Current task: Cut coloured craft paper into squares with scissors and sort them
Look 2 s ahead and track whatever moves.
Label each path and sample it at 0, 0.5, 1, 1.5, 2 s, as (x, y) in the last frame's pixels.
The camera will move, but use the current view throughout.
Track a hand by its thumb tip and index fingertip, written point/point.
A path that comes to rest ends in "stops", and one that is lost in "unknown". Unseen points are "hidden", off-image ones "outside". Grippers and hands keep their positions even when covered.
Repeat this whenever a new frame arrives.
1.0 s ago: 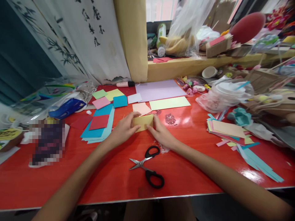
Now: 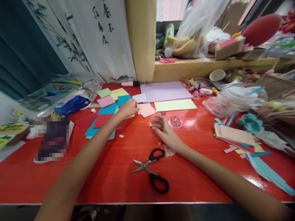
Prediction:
small peach paper squares: (147, 110) (150, 109) (154, 118) (153, 118) (157, 117)
left hand: (137, 109)/(138, 105) (146, 113)/(143, 112) (151, 118)/(147, 113) (148, 116)/(147, 112) (149, 122)/(151, 114)
right hand: (153, 127)/(155, 119) (156, 124)/(159, 116) (159, 119)/(160, 113) (161, 118)/(157, 115) (165, 116)/(162, 109)

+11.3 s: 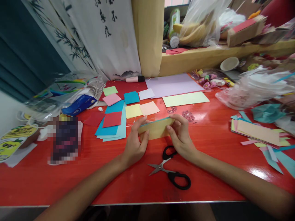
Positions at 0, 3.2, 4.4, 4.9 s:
large yellow paper stack with blue sheets: (156, 128) (148, 120) (153, 122) (157, 124)
red paper square: (94, 118) (94, 118) hidden (155, 130)
left hand: (148, 133)/(146, 118) (142, 121)/(139, 113) (89, 122)/(91, 121) (146, 139)/(153, 138)
right hand: (169, 128)/(170, 117) (171, 116)/(168, 109) (163, 129)/(162, 131) (165, 124)/(161, 126)

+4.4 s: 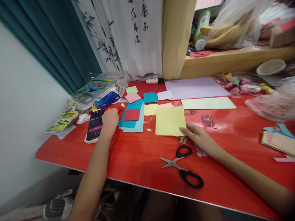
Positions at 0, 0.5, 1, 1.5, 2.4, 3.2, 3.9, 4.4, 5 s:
large yellow paper stack with blue sheets: (171, 121) (174, 123) (174, 118) (178, 123) (179, 125) (178, 120) (178, 120) (179, 119) (181, 118)
red paper square: hidden (171, 128) (173, 128) (174, 131) (174, 132) (175, 125) (175, 124) (176, 123) (178, 126)
left hand: (114, 114)/(115, 114) (161, 135)/(169, 136) (164, 123)/(163, 119) (167, 128)/(166, 122) (168, 131)/(161, 129) (162, 121)/(160, 115) (165, 123)/(163, 125) (164, 121)/(161, 130) (167, 125)/(165, 128)
right hand: (180, 128)/(178, 131) (182, 123)/(178, 125) (183, 126)/(180, 121) (183, 129)/(187, 123) (182, 132)/(186, 118) (181, 129)/(176, 122) (181, 127)/(177, 121) (184, 126)/(178, 120) (188, 123)/(182, 116)

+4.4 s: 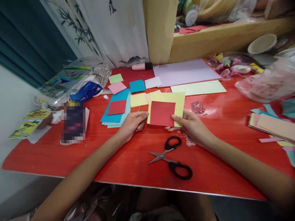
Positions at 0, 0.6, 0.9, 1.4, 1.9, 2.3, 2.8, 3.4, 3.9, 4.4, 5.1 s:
red paper square: (162, 114) (165, 116) (164, 115) (166, 115) (166, 117) (166, 115) (167, 114) (168, 111) (166, 112) (165, 114) (157, 113)
left hand: (150, 112)/(147, 122) (153, 116)/(152, 119) (149, 115)/(151, 118) (151, 116)/(152, 121) (152, 120)/(151, 123) (152, 121)/(152, 124) (151, 120)/(148, 126) (153, 118)/(153, 107) (151, 117)/(155, 114) (154, 118)/(153, 112) (150, 115)/(147, 111)
right hand: (171, 116)/(166, 109) (176, 112)/(169, 104) (175, 113)/(173, 104) (176, 113)/(175, 107) (174, 116)/(174, 107) (175, 116)/(174, 110) (175, 116)/(173, 110) (174, 114)/(170, 110) (173, 115)/(169, 109) (171, 116)/(170, 112) (170, 117)/(167, 111)

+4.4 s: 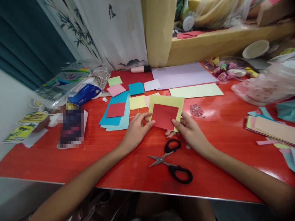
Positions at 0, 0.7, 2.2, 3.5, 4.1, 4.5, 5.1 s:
red paper square: (165, 117) (157, 116) (159, 120) (160, 118) (160, 119) stops
left hand: (154, 121)/(152, 115) (149, 118)/(146, 114) (151, 123)/(147, 127) (157, 125)/(152, 126) (153, 125)/(149, 129) (153, 126)/(149, 127) (153, 125)/(154, 125)
right hand: (171, 120)/(169, 115) (170, 120)/(166, 114) (175, 119)/(172, 110) (171, 121)/(171, 118) (176, 118)/(175, 106) (173, 121)/(174, 108) (176, 117)/(171, 113)

